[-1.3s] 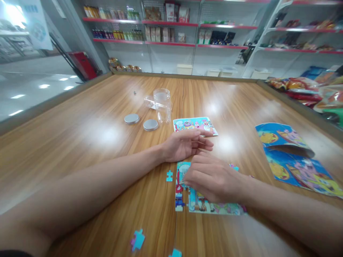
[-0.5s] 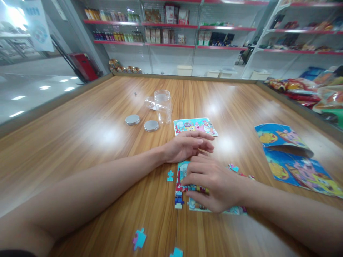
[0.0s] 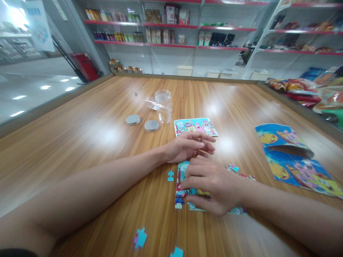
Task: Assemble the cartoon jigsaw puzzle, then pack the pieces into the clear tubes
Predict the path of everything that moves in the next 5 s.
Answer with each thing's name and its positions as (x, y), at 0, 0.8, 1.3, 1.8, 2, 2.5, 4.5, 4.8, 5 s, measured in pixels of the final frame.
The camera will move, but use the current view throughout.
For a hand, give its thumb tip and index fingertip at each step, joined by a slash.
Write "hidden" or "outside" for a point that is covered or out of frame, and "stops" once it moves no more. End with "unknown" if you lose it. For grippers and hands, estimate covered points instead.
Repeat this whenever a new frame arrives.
right hand: (189, 199)/(183, 192) (195, 187)/(188, 190) (199, 189)/(191, 195) (200, 192)/(185, 194) (195, 191)/(183, 193) (184, 227)/(180, 217) unknown

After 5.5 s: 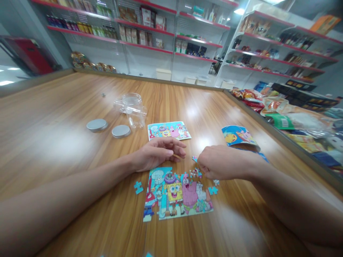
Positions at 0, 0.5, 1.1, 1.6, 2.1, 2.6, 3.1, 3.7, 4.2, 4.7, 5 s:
red and teal puzzle piece: (206, 168) (204, 163) (203, 161) (185, 172) (151, 203) (148, 209) (150, 214) (150, 213) (151, 217) stops
left hand: (172, 156)/(184, 148) (172, 156)/(184, 148) (171, 156)/(184, 148) (172, 155)/(184, 148) (173, 154)/(185, 147) (178, 163)/(187, 156) (178, 161)/(186, 156) (179, 161)/(186, 157) (154, 146)/(156, 140) (138, 190)/(154, 186) (140, 192)/(157, 186)
right hand: (210, 170)/(210, 171) (208, 170)/(206, 164) (207, 167)/(208, 164) (192, 174)/(186, 180) (154, 209)/(155, 197) (162, 208)/(153, 206) (163, 212)/(154, 213) (175, 211)/(163, 217) (199, 151)/(192, 152) (199, 161)/(193, 158) (195, 172)/(189, 167)

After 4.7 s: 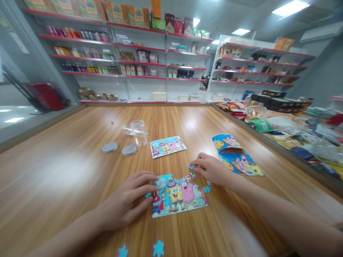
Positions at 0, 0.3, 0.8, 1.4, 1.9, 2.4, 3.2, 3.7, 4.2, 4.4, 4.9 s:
white patterned puzzle piece: (209, 183) hidden hidden hidden hidden hidden (209, 181) (204, 178) stops
left hand: (148, 196)/(160, 191) (149, 199)/(162, 192) (148, 198)/(160, 195) (147, 198)/(159, 195) (147, 199)/(159, 195) (148, 198)/(160, 195) (145, 198)/(158, 198) stops
right hand: (195, 167)/(190, 165) (192, 177)/(188, 173) (193, 178)/(188, 178) (194, 177)/(194, 177) (195, 176)/(193, 176) (195, 180)/(194, 180) (209, 182)/(209, 177) (205, 181)/(206, 176) (205, 179)/(204, 178) stops

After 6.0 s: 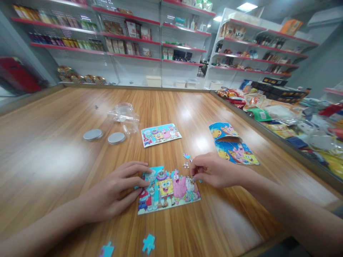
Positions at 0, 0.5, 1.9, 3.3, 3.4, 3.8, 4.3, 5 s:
white patterned puzzle piece: (193, 178) (191, 179) (190, 182) hidden hidden (192, 185) stops
right hand: (198, 177)/(195, 178) (196, 178)/(194, 180) (194, 184)/(194, 181) (196, 203)/(193, 202) (195, 201)/(194, 201) (193, 177)/(188, 179) (192, 187)/(191, 186) (195, 177)/(192, 177)

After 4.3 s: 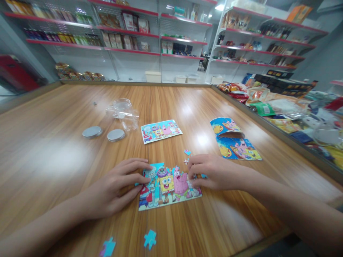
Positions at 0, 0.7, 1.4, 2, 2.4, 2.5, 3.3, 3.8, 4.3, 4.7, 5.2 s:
blue puzzle piece with pink edge: (108, 247) (108, 247) (108, 247) (108, 247) (108, 247) (108, 247) (108, 247) (106, 253) (110, 237) hidden hidden
light blue puzzle piece: (150, 238) (150, 238) (150, 238) (150, 238) (150, 238) (150, 238) (150, 238) (150, 238) (150, 238) (151, 239) (151, 226)
teal patterned puzzle piece: hidden (192, 169) (191, 170) (185, 173) (200, 148) (202, 151) hidden hidden hidden hidden hidden
left hand: (136, 186)/(149, 185) (136, 187)/(149, 185) (137, 191)/(150, 189) (138, 192)/(150, 189) (138, 191)/(149, 189) (138, 191)/(149, 190) (135, 183)/(137, 178) (117, 244)/(111, 219) (121, 232)/(112, 227) outside/(142, 241) outside/(147, 248)
right hand: (193, 183)/(192, 182) (196, 173)/(193, 173) (194, 170)/(193, 170) (188, 171)/(186, 173) (201, 149)/(200, 150) (203, 149)/(203, 150) (197, 159)/(192, 157) stops

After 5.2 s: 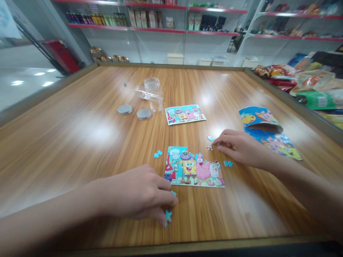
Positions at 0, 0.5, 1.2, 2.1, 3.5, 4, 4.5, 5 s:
light blue puzzle piece: (173, 194) (144, 182) (156, 157) hidden hidden hidden hidden hidden
blue puzzle piece with green marks: (168, 217) (150, 191) (140, 174) hidden hidden hidden hidden hidden
white and brown puzzle piece: (210, 148) (210, 148) (210, 148) (208, 152) (209, 155) (211, 156) (212, 157) (215, 161)
left hand: (167, 221)/(171, 209) (150, 189)/(141, 189) (152, 157)/(148, 159) (162, 180)/(177, 177) (161, 180)/(177, 179) stops
right hand: (219, 147)/(213, 146) (219, 147)/(213, 146) (214, 181)/(205, 177) (213, 153)/(209, 152) (214, 157)/(213, 158) (216, 157)/(216, 157) (218, 158)/(217, 158) (221, 161)/(219, 161)

